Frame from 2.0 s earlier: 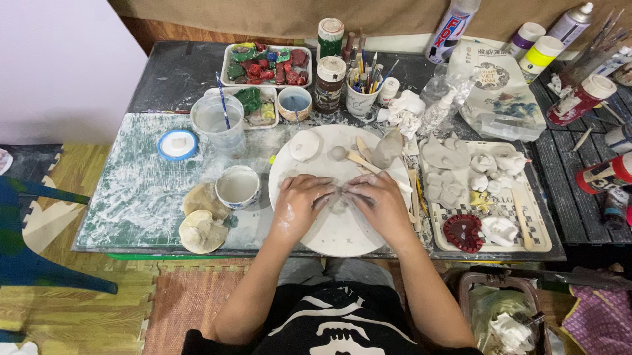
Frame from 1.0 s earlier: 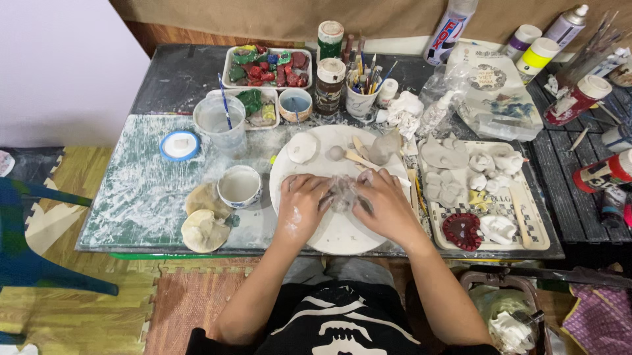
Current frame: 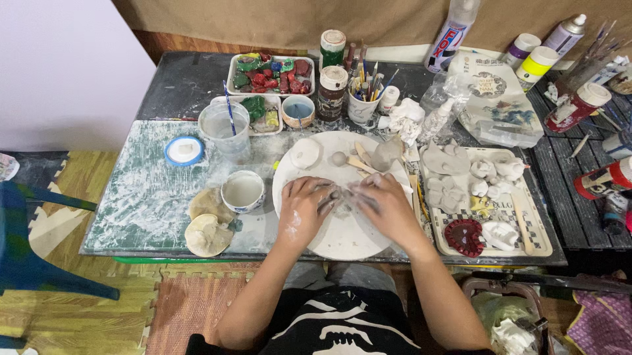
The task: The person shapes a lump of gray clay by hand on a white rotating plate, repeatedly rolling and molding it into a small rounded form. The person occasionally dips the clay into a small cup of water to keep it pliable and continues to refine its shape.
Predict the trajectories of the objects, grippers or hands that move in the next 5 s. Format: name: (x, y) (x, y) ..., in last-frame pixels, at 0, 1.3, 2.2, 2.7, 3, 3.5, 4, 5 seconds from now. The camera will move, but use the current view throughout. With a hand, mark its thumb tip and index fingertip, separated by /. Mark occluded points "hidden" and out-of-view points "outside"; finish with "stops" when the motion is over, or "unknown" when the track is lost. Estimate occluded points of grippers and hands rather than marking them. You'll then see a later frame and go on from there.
small gray clay ball: (339, 159) (355, 179) (346, 185) (346, 187) hidden hidden hidden hidden
left hand: (334, 204)/(333, 190) (329, 212)/(326, 184) (329, 214)/(328, 184) (333, 212)/(341, 184) (336, 212)/(340, 188) (337, 210)/(339, 186) (335, 207)/(332, 180) (346, 202)/(344, 180)
right hand: (352, 203)/(350, 188) (362, 186)/(360, 168) (351, 193)/(346, 179) (351, 194)/(345, 181) (351, 195)/(344, 182) (342, 181)/(337, 178) (352, 194)/(345, 181) (360, 175)/(352, 165)

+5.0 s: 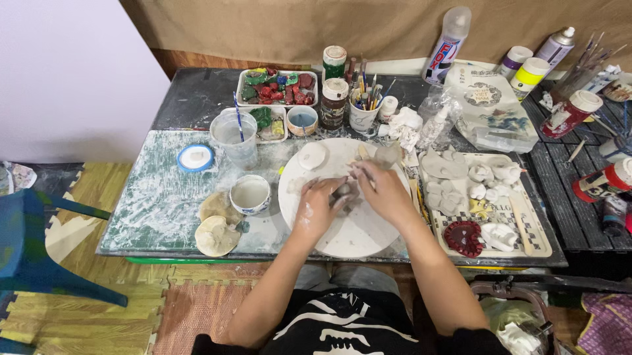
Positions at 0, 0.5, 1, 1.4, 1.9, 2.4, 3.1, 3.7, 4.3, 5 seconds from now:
gray clay figure: (348, 196) (347, 196) (346, 200) (345, 200) (338, 201) (325, 192) (330, 196) (353, 198) (346, 196) (347, 197)
left hand: (346, 199)/(344, 178) (345, 197)/(345, 183) (336, 204)/(346, 183) (343, 204)/(345, 189) (343, 210)/(329, 175) (336, 211)/(307, 170) (336, 215)/(316, 177) (348, 194)/(347, 183) (352, 193)/(349, 181) (354, 196)/(348, 184)
right hand: (359, 173)/(352, 165) (354, 204)/(355, 180) (364, 208)/(361, 183) (363, 210)/(360, 185) (325, 161)/(317, 147) (334, 180)/(315, 166) (332, 174)/(324, 163) (371, 206)/(362, 183) (385, 209)/(381, 186) (394, 214)/(391, 192)

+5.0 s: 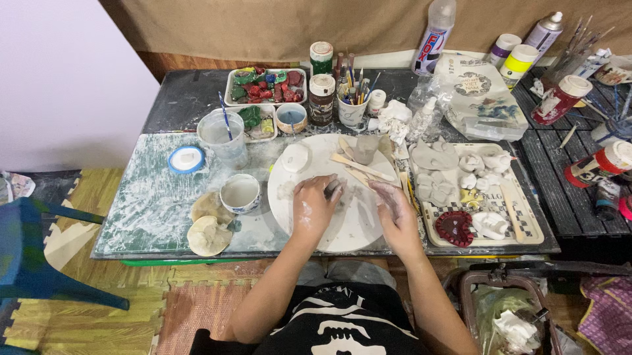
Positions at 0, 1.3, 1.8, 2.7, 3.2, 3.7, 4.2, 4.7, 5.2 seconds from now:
left hand: (340, 190)/(334, 179) (338, 191)/(335, 175) (331, 179)/(331, 174) (337, 188)/(332, 174) (333, 206)/(336, 169) (328, 200)/(333, 173) (326, 200)/(331, 173) (323, 194)/(329, 167) (329, 191)/(338, 169)
right hand: (380, 206)/(376, 185) (370, 220)/(372, 190) (364, 209)/(372, 204) (376, 208)/(377, 196) (364, 202)/(361, 175) (345, 196)/(344, 170) (343, 198)/(341, 173) (344, 195)/(338, 168) (348, 196)/(344, 175)

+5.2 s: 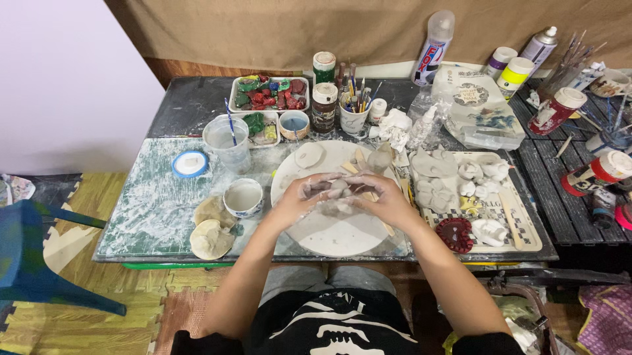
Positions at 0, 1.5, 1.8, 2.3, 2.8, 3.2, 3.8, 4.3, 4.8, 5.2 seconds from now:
gray clay figure: (339, 195) (336, 213) (342, 218) (346, 216) (354, 215) (362, 220) (361, 219) (362, 220) (363, 220) (354, 213)
left hand: (331, 196)/(339, 176) (327, 227)/(328, 197) (333, 232)/(336, 201) (338, 235)/(338, 212) (348, 218)/(343, 203) (347, 219)/(345, 200) (350, 213)/(351, 201) (350, 217)/(350, 203) (351, 216)/(351, 202) (340, 206)/(345, 195)
right hand: (350, 202)/(345, 181) (346, 215)/(344, 206) (358, 221)/(348, 204) (360, 225)/(346, 202) (375, 219)/(367, 194) (356, 233)/(363, 202) (350, 225)/(362, 207) (351, 226)/(362, 211) (350, 223)/(363, 209) (353, 226)/(359, 199)

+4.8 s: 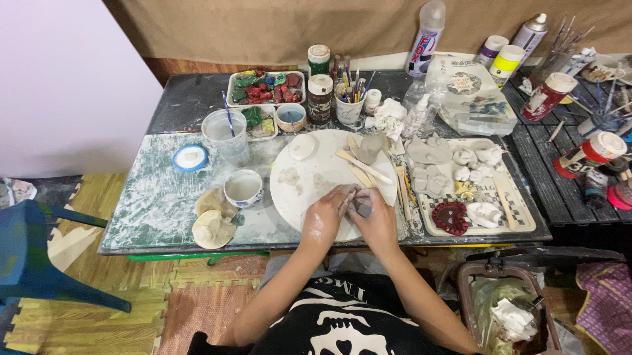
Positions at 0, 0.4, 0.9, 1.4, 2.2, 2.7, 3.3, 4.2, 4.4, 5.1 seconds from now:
gray clay figure: (359, 204) (351, 198) (344, 197) stops
left hand: (348, 200)/(348, 188) (337, 192)/(341, 182) (341, 200)/(343, 160) (327, 188)/(333, 184) (341, 191)/(345, 180) (342, 197)/(340, 190) (342, 197)/(337, 193) (341, 194)/(334, 193) (343, 200)/(333, 194) (336, 182)/(347, 187)
right hand: (347, 208)/(359, 194) (351, 210)/(356, 184) (347, 218)/(343, 186) (344, 207)/(343, 179) (343, 200)/(341, 174) (342, 204)/(338, 176) (343, 205)/(338, 179) (345, 207)/(337, 180) (343, 208)/(337, 181) (339, 206)/(341, 176)

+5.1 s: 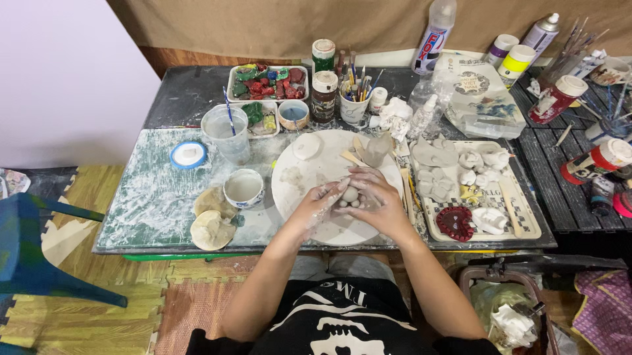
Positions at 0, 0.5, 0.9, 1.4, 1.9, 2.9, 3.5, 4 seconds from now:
small gray clay ball: (350, 193) (353, 194) (356, 182) (346, 183) (350, 191) (350, 194) (350, 191) (340, 184)
left hand: (341, 185)/(352, 190) (339, 194)/(353, 191) (341, 201)/(346, 166) (338, 192)/(343, 173) (336, 203)/(346, 180) (344, 206)/(346, 179) (332, 207)/(328, 163) (329, 183)/(343, 184)
right hand: (344, 211)/(347, 181) (347, 211)/(348, 182) (355, 198)/(357, 172) (362, 192)/(353, 176) (355, 207)/(356, 181) (350, 216)/(354, 183) (357, 203)/(356, 181) (347, 195)/(339, 175)

